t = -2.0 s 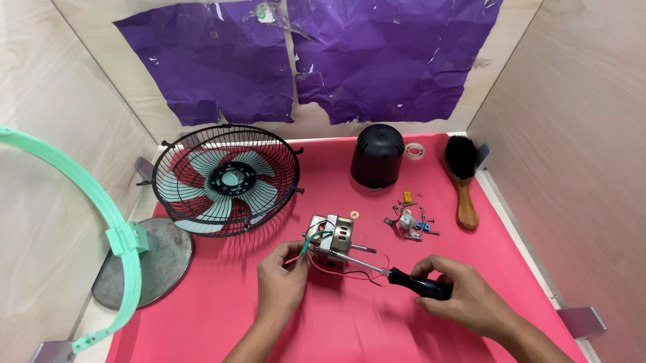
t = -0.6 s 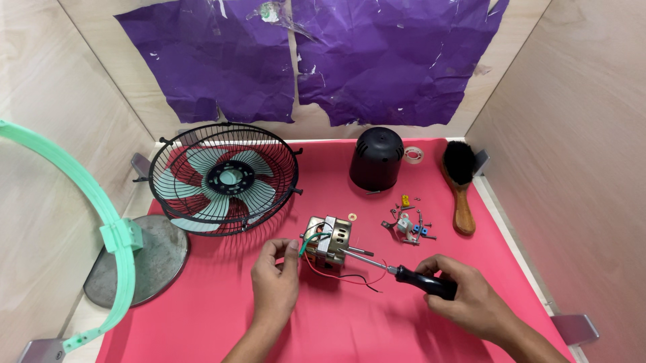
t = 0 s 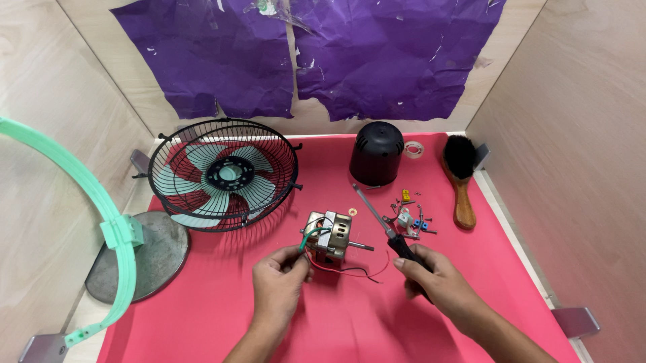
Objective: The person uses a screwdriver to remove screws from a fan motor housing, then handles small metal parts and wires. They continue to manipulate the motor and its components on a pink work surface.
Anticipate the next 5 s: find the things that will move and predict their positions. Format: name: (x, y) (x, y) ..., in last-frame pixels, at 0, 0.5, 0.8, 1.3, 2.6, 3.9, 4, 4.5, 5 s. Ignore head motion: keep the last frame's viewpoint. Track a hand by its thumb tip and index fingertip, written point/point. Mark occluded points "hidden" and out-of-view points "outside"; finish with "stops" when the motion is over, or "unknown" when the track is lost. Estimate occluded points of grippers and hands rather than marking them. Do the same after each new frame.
black-handled screwdriver: (395, 240) (360, 212) (341, 222) (331, 232) (384, 188) (394, 193) (391, 195) (388, 199) (384, 204)
metal fan motor with wires: (329, 237) (327, 235) (325, 235) (326, 236) (335, 238) (333, 230) (332, 229) (331, 230) (320, 225)
long metal screw: (332, 255) (334, 251) (329, 250) hidden hidden hidden hidden hidden (324, 197)
left hand: (306, 256)/(310, 247) (316, 257)/(319, 248) (316, 256)/(318, 248) (291, 240)/(292, 230) (338, 221)/(341, 213) (351, 249)/(300, 205) (353, 241)/(301, 208) (346, 245)/(320, 220) (332, 248)/(313, 203)
right hand: (398, 260)/(401, 270) (345, 247)/(357, 244) (333, 255)/(344, 244) (334, 254)/(345, 241) (363, 215)/(373, 209) (388, 223)/(402, 220) (389, 224)/(399, 221) (392, 224)/(395, 215) (376, 232)/(386, 233)

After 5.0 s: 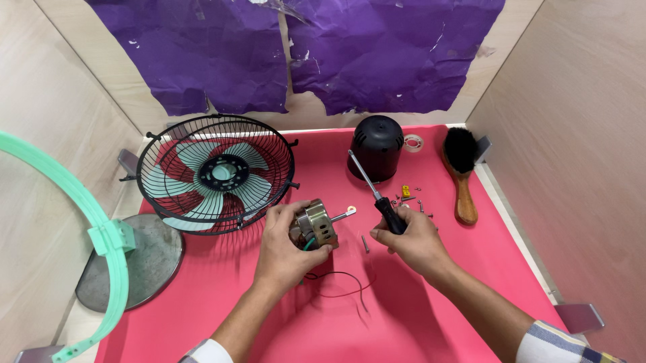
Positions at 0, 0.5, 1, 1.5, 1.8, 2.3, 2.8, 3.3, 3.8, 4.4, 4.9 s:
black-handled screwdriver: (382, 203) (368, 206) (352, 223) (354, 215) (355, 217) (356, 218) (353, 212) (351, 210) (355, 208) (384, 252) (391, 252)
metal fan motor with wires: (316, 227) (314, 245) (312, 250) (308, 242) (314, 240) (319, 245) (319, 248) (311, 242) (316, 243) (323, 240) (323, 236)
left hand: (330, 250)/(309, 204) (321, 274)/(314, 234) (316, 237)/(293, 243) (306, 254)/(295, 218) (310, 269)/(295, 224) (310, 259)/(293, 209) (317, 274)/(309, 232) (327, 250)/(304, 220) (316, 235)/(293, 232) (326, 225)/(308, 221) (325, 221)/(306, 223)
right hand: (374, 233)/(384, 233) (357, 234)/(365, 232) (344, 252)/(359, 252) (342, 249)/(354, 243) (343, 252)/(355, 245) (346, 252)/(357, 246) (344, 243)/(350, 235) (340, 232)/(344, 233) (344, 233)/(347, 230) (394, 268)/(391, 272) (406, 261)/(398, 269)

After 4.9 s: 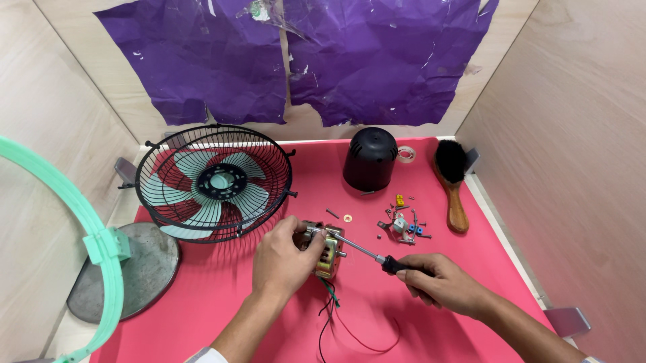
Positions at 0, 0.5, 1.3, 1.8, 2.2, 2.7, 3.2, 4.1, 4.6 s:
right hand: (402, 272)/(394, 280) (401, 274)/(391, 255) (411, 270)/(396, 256) (409, 270)/(394, 252) (407, 276)/(391, 253) (410, 270)/(395, 256) (409, 272)/(397, 255) (413, 273)/(401, 258) (419, 275)/(406, 260)

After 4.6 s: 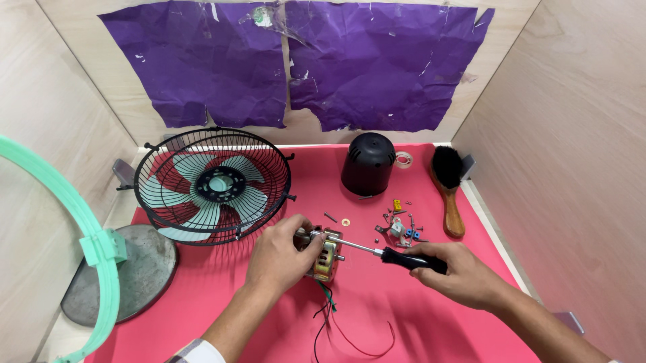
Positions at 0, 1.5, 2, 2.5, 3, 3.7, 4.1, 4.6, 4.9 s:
right hand: (417, 276)/(405, 261) (413, 277)/(402, 248) (419, 270)/(404, 248) (426, 269)/(405, 253) (421, 270)/(403, 254) (419, 278)/(402, 260) (417, 281)/(395, 254) (418, 282)/(400, 256) (411, 275)/(406, 259)

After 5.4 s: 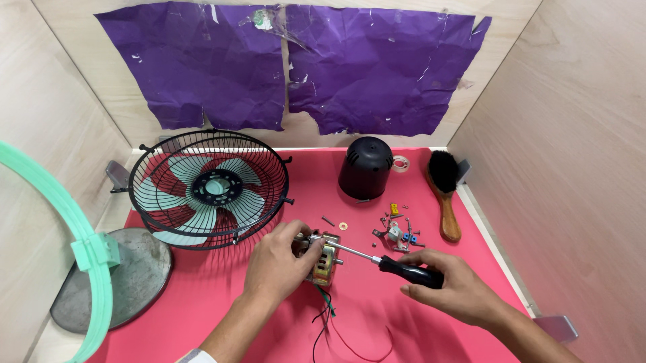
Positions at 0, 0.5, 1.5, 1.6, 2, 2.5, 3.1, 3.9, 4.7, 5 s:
left hand: (321, 241)/(307, 236) (321, 242)/(307, 237) (308, 235)/(307, 234) stops
right hand: (404, 288)/(401, 265) (412, 294)/(396, 264) (417, 281)/(402, 266) (415, 285)/(405, 266) (414, 281)/(402, 264) (408, 287)/(400, 260) (409, 287)/(406, 257) (416, 287)/(405, 263) (407, 286)/(399, 268) (414, 275)/(405, 267)

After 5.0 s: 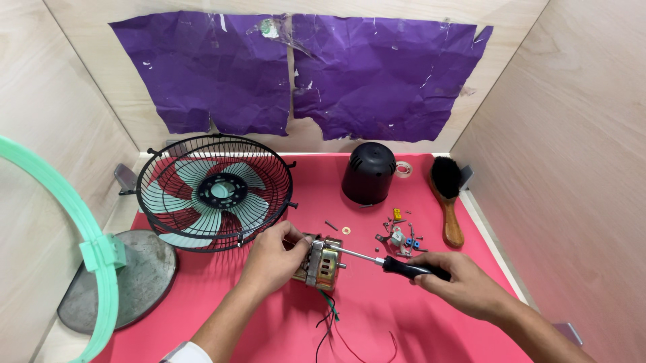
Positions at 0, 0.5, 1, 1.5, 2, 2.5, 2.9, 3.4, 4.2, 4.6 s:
right hand: (417, 279)/(408, 271) (413, 281)/(409, 258) (414, 282)/(411, 259) (411, 286)/(410, 262) (415, 286)/(413, 261) (414, 287)/(409, 263) (417, 290)/(408, 270) (420, 286)/(407, 269) (414, 289)/(411, 263) (419, 287)/(415, 266)

